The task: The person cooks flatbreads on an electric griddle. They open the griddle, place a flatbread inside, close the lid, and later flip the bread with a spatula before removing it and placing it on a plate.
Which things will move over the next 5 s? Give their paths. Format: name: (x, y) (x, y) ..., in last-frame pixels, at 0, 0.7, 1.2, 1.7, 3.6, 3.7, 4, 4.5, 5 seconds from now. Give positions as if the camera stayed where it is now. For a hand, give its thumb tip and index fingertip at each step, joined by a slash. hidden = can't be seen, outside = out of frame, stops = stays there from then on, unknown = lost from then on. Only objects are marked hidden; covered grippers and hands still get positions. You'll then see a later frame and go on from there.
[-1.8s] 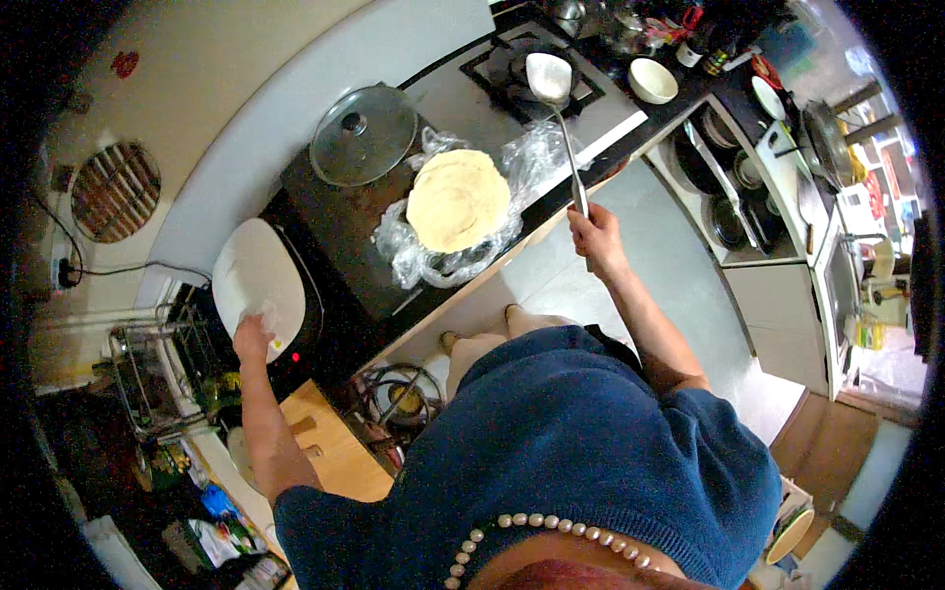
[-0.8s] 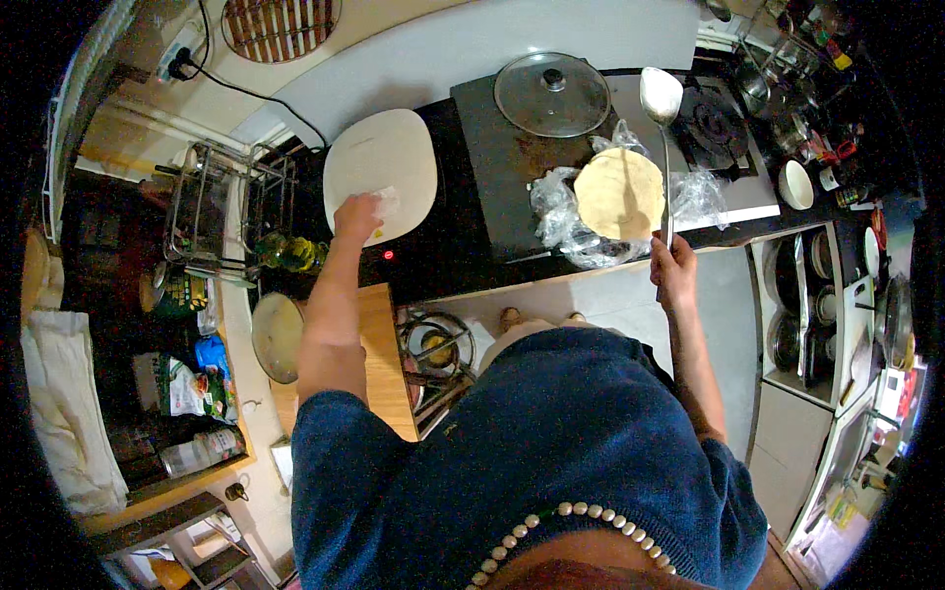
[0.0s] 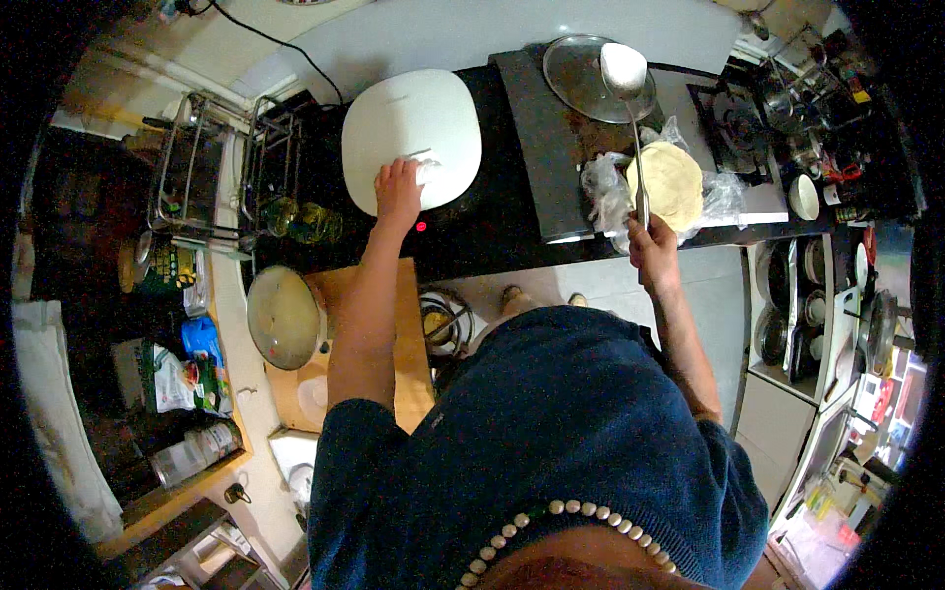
long metal spatula: (636, 142) (681, 154) (690, 154) (664, 139) (639, 148) (640, 147) (639, 148) (640, 138) (644, 149)
left hand: (418, 184)/(414, 163) (415, 167)/(403, 167) stops
right hand: (631, 221)/(629, 218) (666, 229)/(664, 226) (675, 229)/(671, 224) (659, 220)/(656, 217) (649, 216)/(638, 219) (648, 216)/(638, 218) (642, 218)/(637, 223) (651, 215)/(641, 213) (650, 217)/(644, 228)

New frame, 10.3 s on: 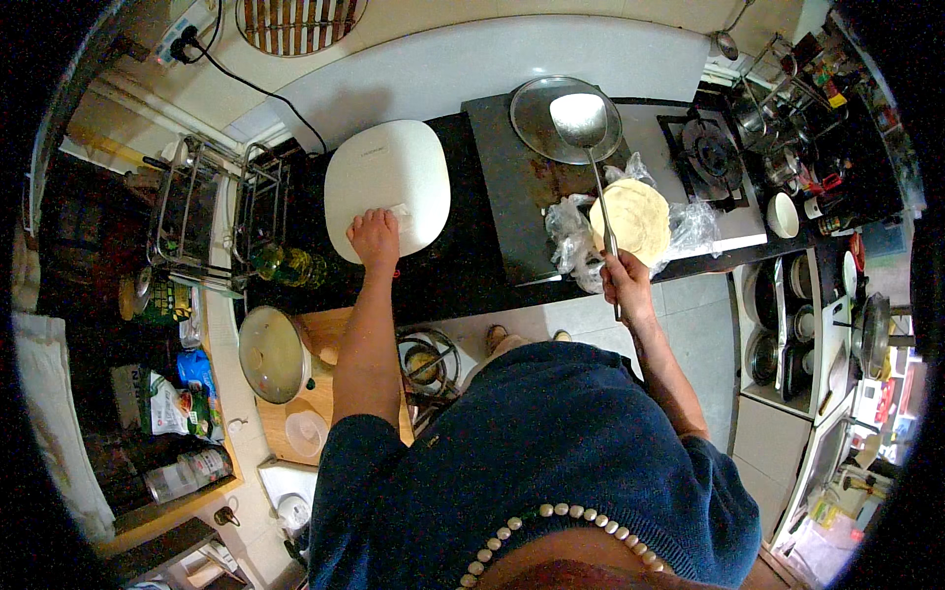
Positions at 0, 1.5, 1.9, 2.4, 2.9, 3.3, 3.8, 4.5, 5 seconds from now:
left hand: (387, 213)/(381, 218) (387, 213)/(382, 218) (387, 213)/(382, 219) (388, 213)/(382, 217) (388, 214)/(383, 219) (391, 212)/(384, 216) (404, 222)/(389, 217) (405, 236)/(389, 216) (405, 237)/(390, 218)

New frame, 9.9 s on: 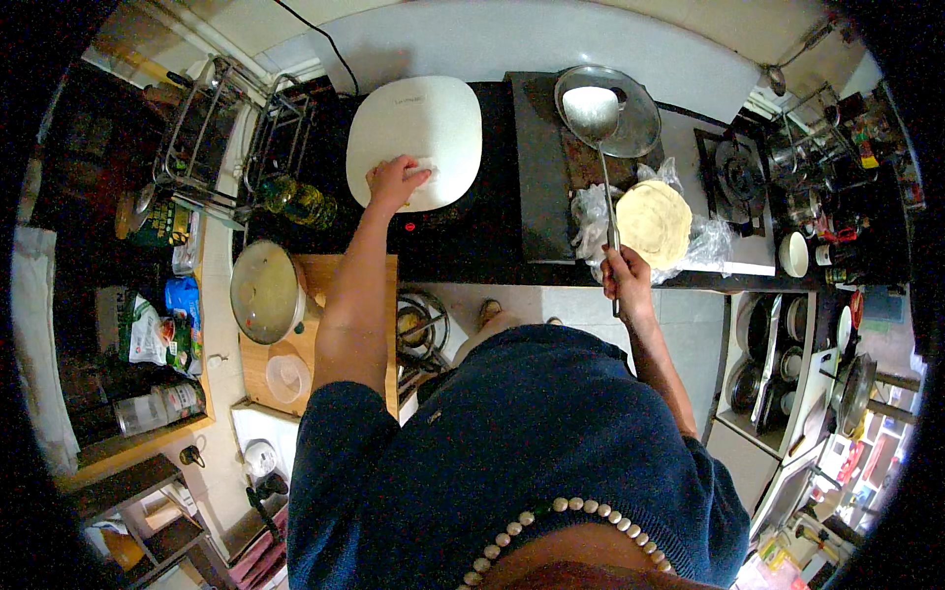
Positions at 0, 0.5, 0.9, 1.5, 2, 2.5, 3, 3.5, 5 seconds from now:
long metal spatula: (605, 178) (604, 181) (604, 181) (604, 182) (604, 182) (600, 184) (600, 182) (602, 186) (558, 191)
right hand: (611, 250)/(604, 253) (609, 252)/(605, 260) (610, 253)/(607, 263) (609, 254)/(603, 259) (609, 254)/(601, 254) (608, 255)/(600, 257) (607, 254)/(604, 264) (609, 257)/(604, 263) (570, 259)/(565, 269)

